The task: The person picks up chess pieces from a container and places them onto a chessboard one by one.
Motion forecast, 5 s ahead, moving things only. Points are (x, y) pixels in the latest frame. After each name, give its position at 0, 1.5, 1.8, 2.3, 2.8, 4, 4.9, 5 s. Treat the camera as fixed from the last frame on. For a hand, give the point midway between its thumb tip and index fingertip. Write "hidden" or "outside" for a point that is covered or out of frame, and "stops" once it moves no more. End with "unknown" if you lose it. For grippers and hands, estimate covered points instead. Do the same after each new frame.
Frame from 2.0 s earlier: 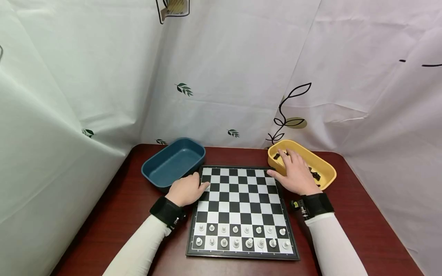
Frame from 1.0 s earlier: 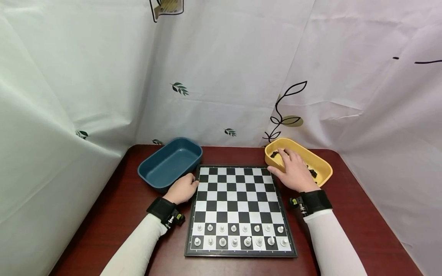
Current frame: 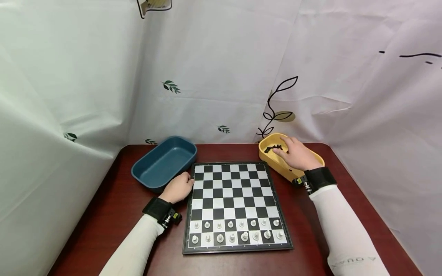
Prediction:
right hand: (280, 143) (288, 164) (291, 167) (288, 169) (286, 167) (272, 152) (242, 158) (238, 160)

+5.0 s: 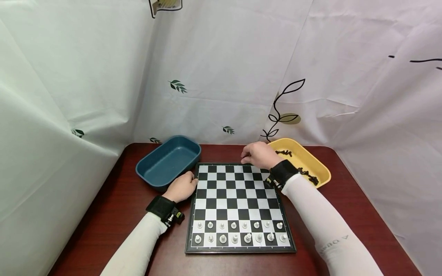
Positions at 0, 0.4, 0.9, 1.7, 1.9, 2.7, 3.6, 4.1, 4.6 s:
right hand: (243, 161) (224, 166) (206, 166) (201, 169) (201, 169) (218, 156) (280, 147) (287, 153) (284, 157)

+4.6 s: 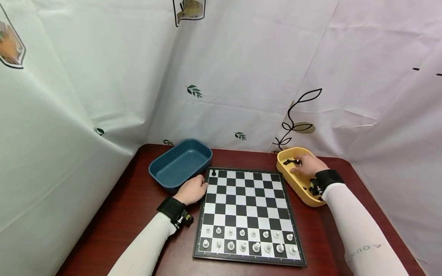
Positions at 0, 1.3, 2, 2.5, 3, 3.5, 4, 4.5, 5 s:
right hand: (296, 165) (299, 165) (300, 167) (299, 167) (298, 164) (295, 159) (280, 160) (254, 167) (227, 179)

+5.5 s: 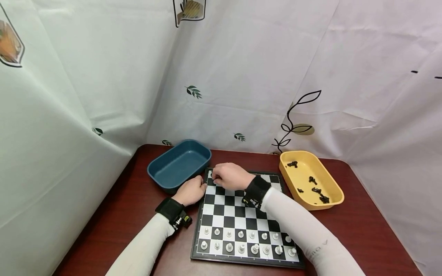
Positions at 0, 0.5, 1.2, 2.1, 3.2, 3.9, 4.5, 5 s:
right hand: (214, 182) (211, 183) (212, 183) (237, 169) (289, 159) (304, 163) (299, 173) (300, 188)

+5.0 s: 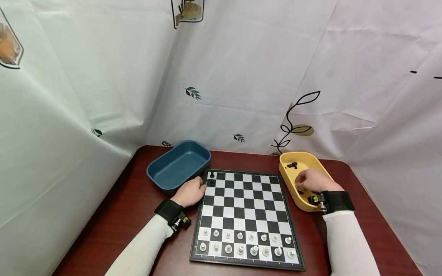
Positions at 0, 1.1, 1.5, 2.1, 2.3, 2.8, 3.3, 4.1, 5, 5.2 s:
tall black chess piece: hidden hidden hidden hidden (298, 177) (296, 174) (293, 170) (274, 168) (255, 173) (252, 174)
right hand: (300, 189) (303, 192) (300, 189) (300, 181) (300, 178) (299, 171) (297, 167) (278, 168) (257, 171) (254, 172)

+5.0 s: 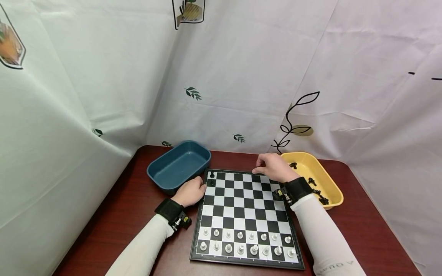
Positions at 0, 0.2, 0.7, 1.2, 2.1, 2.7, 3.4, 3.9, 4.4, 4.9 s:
tall black chess piece: (255, 173) (252, 174) (248, 174) (245, 174) (239, 175) stops
right hand: (257, 171) (254, 172) (249, 172) (245, 170) (239, 173) (245, 169) (274, 162) (294, 163) (302, 165) (308, 170)

